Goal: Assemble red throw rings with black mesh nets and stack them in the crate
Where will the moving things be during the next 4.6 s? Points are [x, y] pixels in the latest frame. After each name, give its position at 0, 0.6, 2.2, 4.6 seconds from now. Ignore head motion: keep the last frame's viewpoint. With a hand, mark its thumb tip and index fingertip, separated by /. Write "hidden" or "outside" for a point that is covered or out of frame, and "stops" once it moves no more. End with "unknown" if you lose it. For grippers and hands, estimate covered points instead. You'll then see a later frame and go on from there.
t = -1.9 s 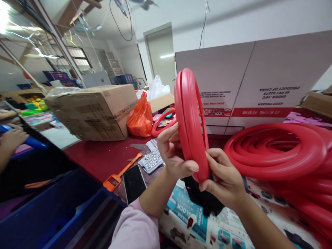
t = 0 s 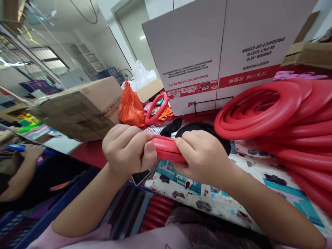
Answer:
red throw ring with black mesh: [165, 149] [170, 147] [166, 136] [175, 143]
left hand: [152, 141]/[153, 142] [169, 144]/[159, 147] [113, 109]/[121, 124] unknown
right hand: [175, 153]/[178, 151] [176, 150]/[182, 153] [187, 146]/[196, 139] [177, 149]/[186, 144]

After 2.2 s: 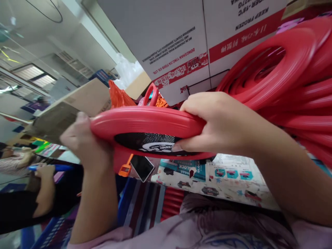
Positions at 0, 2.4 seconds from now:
red throw ring with black mesh: [153, 131] [162, 138]
right hand: [176, 138]/[185, 128] [164, 145]/[175, 136]

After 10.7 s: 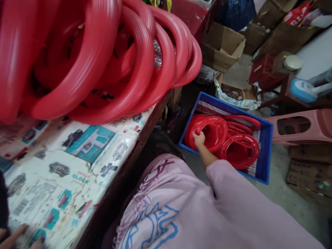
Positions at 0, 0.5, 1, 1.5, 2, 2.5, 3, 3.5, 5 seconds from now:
red ring half with thin light wire: [209, 133] [197, 70] outside hidden hidden hidden hidden hidden hidden
right hand: [194, 131]/[196, 131] [160, 139]/[162, 130] [111, 173]/[99, 165] [40, 165]/[64, 164] unknown

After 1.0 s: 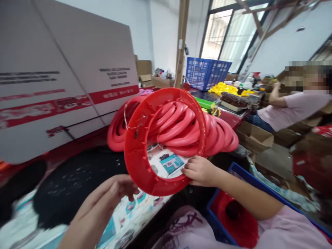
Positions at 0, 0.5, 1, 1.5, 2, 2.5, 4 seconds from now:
red ring half with thin light wire: [165, 142] [132, 152] [47, 176] outside outside outside outside
left hand: [114, 176]/[132, 180] [124, 179]/[141, 196] [131, 201]/[144, 183] [91, 183]/[92, 175] [89, 193]/[81, 179] [67, 193]/[55, 185] [103, 214]/[102, 176]
right hand: [185, 180]/[182, 172] [176, 158]/[178, 163] [138, 154]/[152, 140] [114, 221]/[121, 218] [107, 176]/[107, 177] outside [100, 198]/[96, 204]

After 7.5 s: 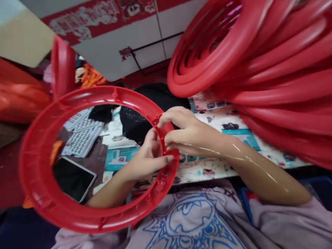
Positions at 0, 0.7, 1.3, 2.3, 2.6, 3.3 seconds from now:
red ring half with thin light wire: [100, 158] [97, 155] [100, 157] [122, 172] [111, 167] [110, 158]
left hand: [176, 155]/[168, 129] [178, 158]/[172, 135] [176, 163]/[174, 131] [175, 158]/[173, 133] [175, 159]/[172, 132] [177, 161]/[175, 130]
right hand: [167, 141]/[168, 146] [168, 144]/[171, 147] [170, 140]/[169, 142] [171, 149]/[170, 152] [171, 153]/[171, 155] [175, 149]/[178, 156]

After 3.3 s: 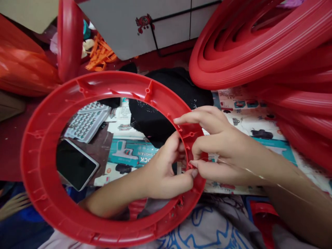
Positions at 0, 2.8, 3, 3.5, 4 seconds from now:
red ring half with thin light wire: [114, 158] hidden hidden [147, 166] [130, 160]

